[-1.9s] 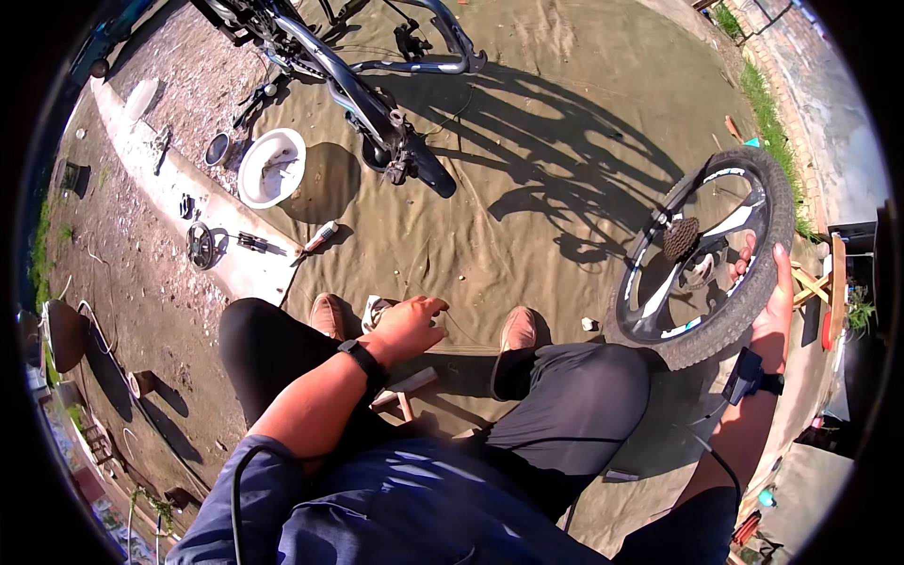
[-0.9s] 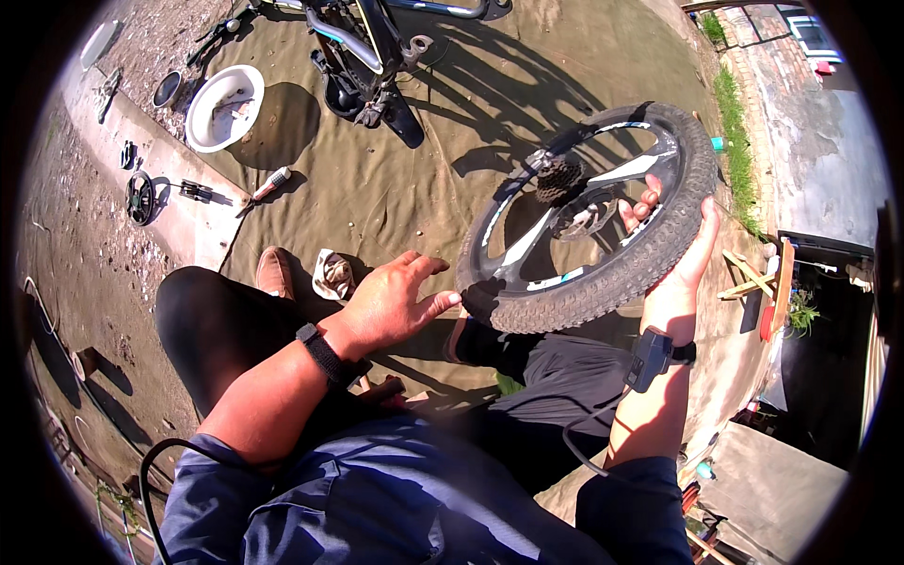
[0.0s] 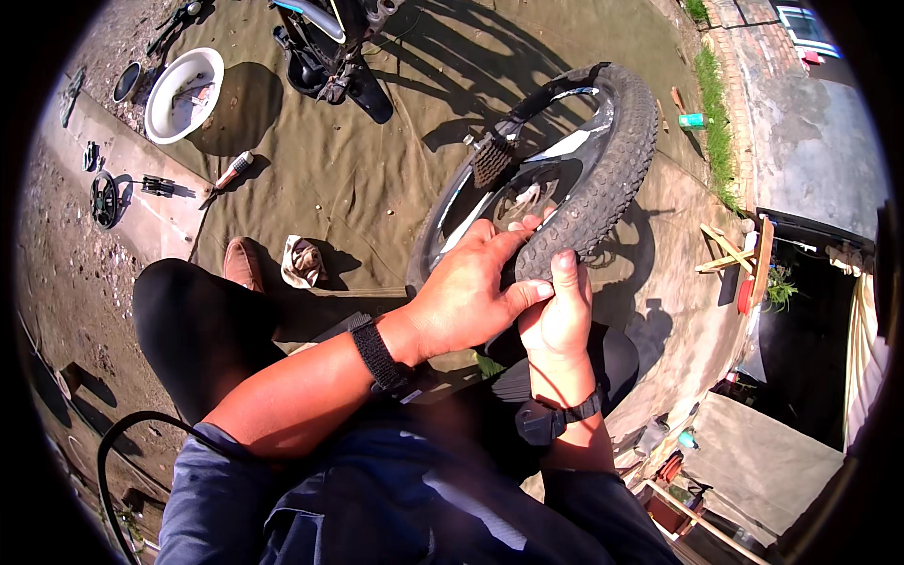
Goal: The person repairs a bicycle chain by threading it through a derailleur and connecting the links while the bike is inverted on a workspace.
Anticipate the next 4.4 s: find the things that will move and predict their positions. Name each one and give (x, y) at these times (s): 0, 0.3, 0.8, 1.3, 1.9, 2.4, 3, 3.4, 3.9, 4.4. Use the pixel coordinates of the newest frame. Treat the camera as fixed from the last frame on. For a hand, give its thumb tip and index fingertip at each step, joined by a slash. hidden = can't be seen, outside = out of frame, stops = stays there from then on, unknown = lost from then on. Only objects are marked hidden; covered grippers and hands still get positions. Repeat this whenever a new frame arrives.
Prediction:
bicycle rear wheel with knobby tire: (534, 191) (537, 189) (537, 201) (561, 204) (571, 200) (572, 196) (570, 194) (569, 194) (569, 193) (560, 200)
left hand: (543, 295)/(533, 225) (551, 289)/(538, 224) (531, 323)/(519, 263) (471, 279)/(460, 264) (500, 172)/(494, 157) (494, 167)/(489, 159) (494, 169)/(489, 160) (496, 175)/(497, 164) (495, 169)/(485, 167) (488, 168)/(481, 166)
right hand: (574, 254)/(548, 213) (577, 241)/(553, 212) (609, 240)/(601, 215) (626, 226)/(649, 224) (603, 271)/(639, 254) (604, 280)/(643, 261) (603, 280)/(645, 260) (603, 281)/(644, 262) (603, 276)/(641, 256) (622, 235)/(605, 224)

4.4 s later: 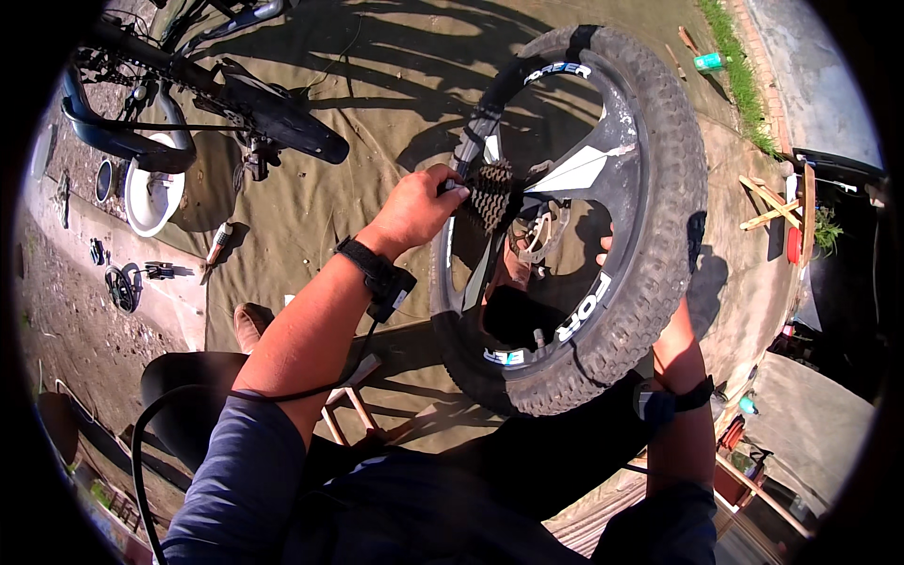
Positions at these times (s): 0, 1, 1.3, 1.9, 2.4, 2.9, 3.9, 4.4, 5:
right hand: (637, 255)/(616, 238) (559, 222)/(555, 205) (561, 222)/(559, 214) (561, 221)/(558, 211) (556, 220)/(556, 208) (557, 218)/(557, 206) (553, 214)/(553, 205) stops

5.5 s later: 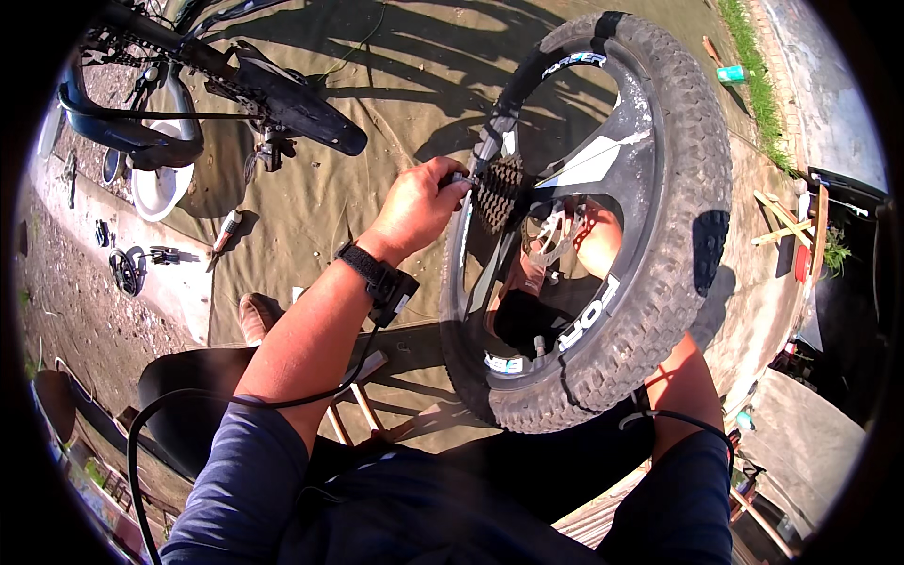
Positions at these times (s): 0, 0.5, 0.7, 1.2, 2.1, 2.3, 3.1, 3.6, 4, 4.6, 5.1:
bicycle rear wheel with knobby tire: (565, 219) (561, 216) (563, 217) (564, 217) (549, 210) (547, 204) (522, 251) (521, 251) (516, 247) (502, 248) (506, 251)
left hand: (465, 186)/(460, 175) (463, 186)/(457, 174) (466, 185)/(459, 173) (453, 175)/(452, 161) (466, 253)/(456, 239) (514, 351)/(502, 299) (488, 428)/(495, 348) (428, 445)/(432, 392) (420, 448)/(427, 402) (422, 454)/(428, 412) (418, 455)/(427, 413)
right hand: (570, 203)/(570, 190) (563, 215)/(563, 199) (567, 215)/(567, 198) (568, 211)/(567, 192) (567, 208)/(565, 187) (557, 205)/(555, 182) (587, 290)/(632, 221) (638, 235)/(662, 193) (645, 198)/(661, 181) (651, 187)/(662, 176) (648, 184)/(657, 169)

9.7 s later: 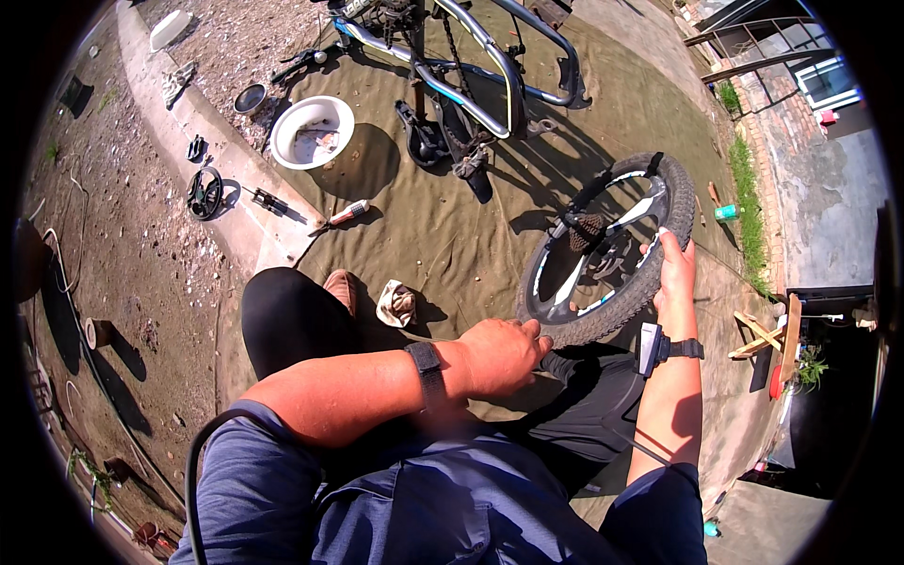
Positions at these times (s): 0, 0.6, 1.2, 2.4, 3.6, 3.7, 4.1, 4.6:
bicycle rear wheel with knobby tire: (603, 246) (603, 245) (606, 236) (603, 195) (594, 204) stops
left hand: (523, 379)/(538, 347) (522, 379)/(536, 348) (522, 374)/(531, 340) (508, 352)/(516, 322) (493, 328)/(496, 298) (483, 327)/(485, 293) (445, 302)/(443, 260) (441, 285)/(441, 250)
right hand: (663, 228)/(666, 229) (660, 229)/(664, 229) (666, 221)/(664, 227) (656, 247)/(647, 245) (609, 193)/(611, 161) (573, 199)/(576, 168) (490, 177)/(510, 167) (482, 166)/(476, 167)

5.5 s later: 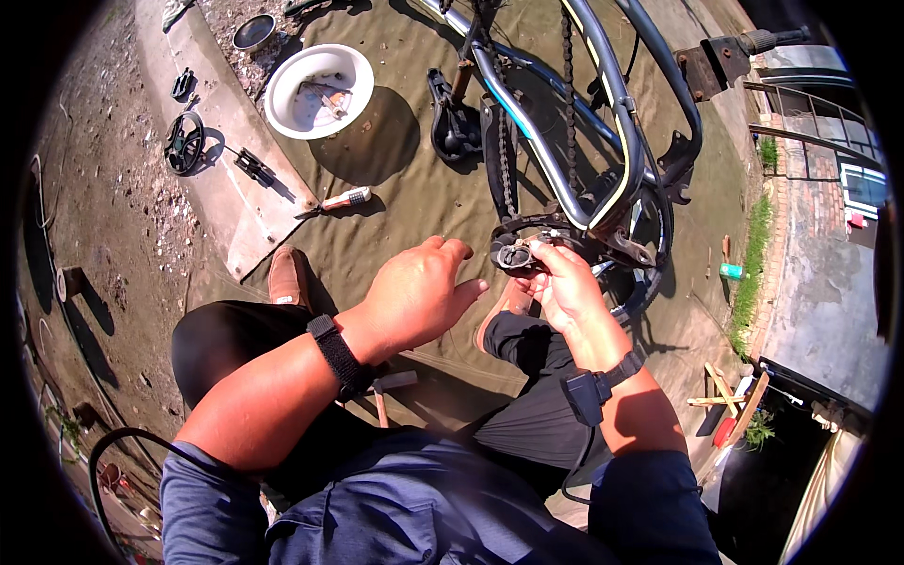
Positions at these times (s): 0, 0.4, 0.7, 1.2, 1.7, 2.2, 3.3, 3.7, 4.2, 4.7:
left hand: (476, 288)/(459, 258) (510, 280)/(487, 256) (498, 289)/(479, 263) (504, 288)/(483, 266) (498, 270)/(483, 257) (478, 250)/(480, 264) (479, 260)/(486, 274) (493, 267)/(491, 277) (508, 287)/(494, 289) (506, 287)/(494, 289)

